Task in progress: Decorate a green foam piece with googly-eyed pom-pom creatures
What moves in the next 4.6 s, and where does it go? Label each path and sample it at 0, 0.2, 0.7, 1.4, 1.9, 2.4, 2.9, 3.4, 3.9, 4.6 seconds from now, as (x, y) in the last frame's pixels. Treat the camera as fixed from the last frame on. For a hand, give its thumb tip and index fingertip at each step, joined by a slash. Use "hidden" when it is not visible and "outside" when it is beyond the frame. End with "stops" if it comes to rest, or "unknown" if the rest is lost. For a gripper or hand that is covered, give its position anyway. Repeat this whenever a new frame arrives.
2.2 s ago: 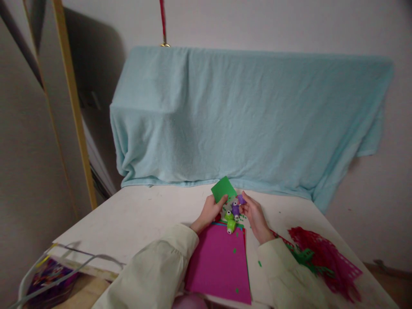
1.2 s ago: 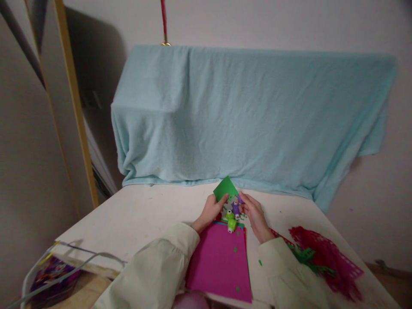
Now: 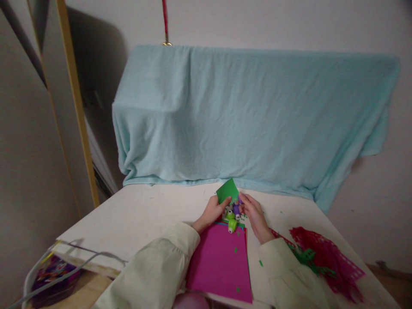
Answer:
right hand: (241, 195)/(238, 198) (241, 195)/(238, 198) (240, 195)/(237, 199) (241, 196)/(238, 199) (241, 196)/(239, 201) (240, 196)/(239, 203) (243, 194)/(240, 199) (241, 195)/(238, 200) (235, 199)/(235, 205) (230, 204)/(231, 207)

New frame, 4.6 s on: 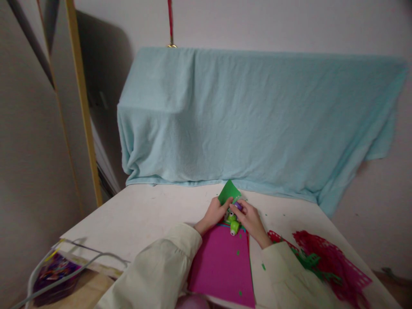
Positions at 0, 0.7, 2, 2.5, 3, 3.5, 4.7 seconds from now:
purple googly-eyed creature: (238, 208) (237, 208) (238, 213) (238, 213) (240, 219) stops
left hand: (232, 199)/(231, 205) (230, 195)/(229, 202) (231, 196)/(229, 203) (232, 198)/(230, 205) (232, 197)/(230, 202) (239, 207)/(238, 200) (232, 198)/(232, 201)
right hand: (232, 206)/(234, 209) (231, 207)/(232, 209) (231, 211)/(233, 212) (231, 211)/(232, 213) (237, 203)/(237, 207) (250, 195)/(244, 194) (243, 200)/(243, 205)

